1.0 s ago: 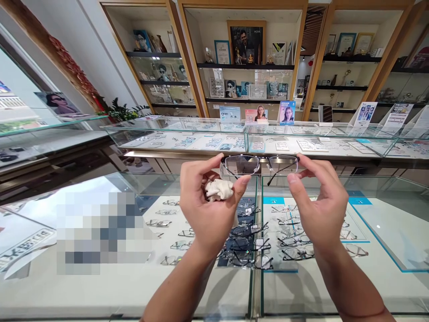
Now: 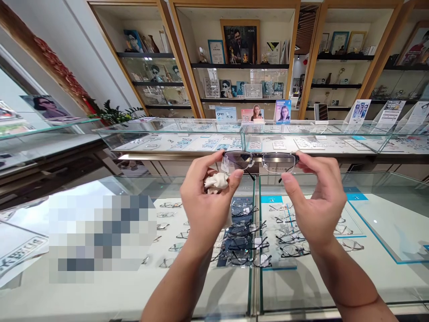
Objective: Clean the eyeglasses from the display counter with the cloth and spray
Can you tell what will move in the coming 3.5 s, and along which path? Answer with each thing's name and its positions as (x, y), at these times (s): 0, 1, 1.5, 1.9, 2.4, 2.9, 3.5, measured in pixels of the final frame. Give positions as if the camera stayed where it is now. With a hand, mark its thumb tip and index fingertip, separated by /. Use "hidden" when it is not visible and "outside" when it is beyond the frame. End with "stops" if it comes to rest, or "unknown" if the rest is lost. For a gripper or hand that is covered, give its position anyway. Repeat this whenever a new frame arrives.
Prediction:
black-framed eyeglasses: (259, 162) (257, 160) (257, 160) (250, 161) (254, 161) (255, 163) (252, 168)
crumpled white cleaning cloth: (217, 182) (218, 183) (221, 181) (217, 187) (221, 187) (221, 187) (214, 191)
left hand: (241, 170)/(226, 154) (244, 171)/(224, 154) (247, 167)/(224, 150) (241, 170)/(211, 153) (250, 175)/(217, 151) (248, 173)/(219, 151) (246, 177)/(214, 156)
right hand: (285, 172)/(293, 154) (284, 171)/(290, 150) (278, 178)/(287, 158) (278, 174)/(286, 151) (296, 166)/(289, 162) (295, 166)/(290, 164) (288, 167)/(283, 164)

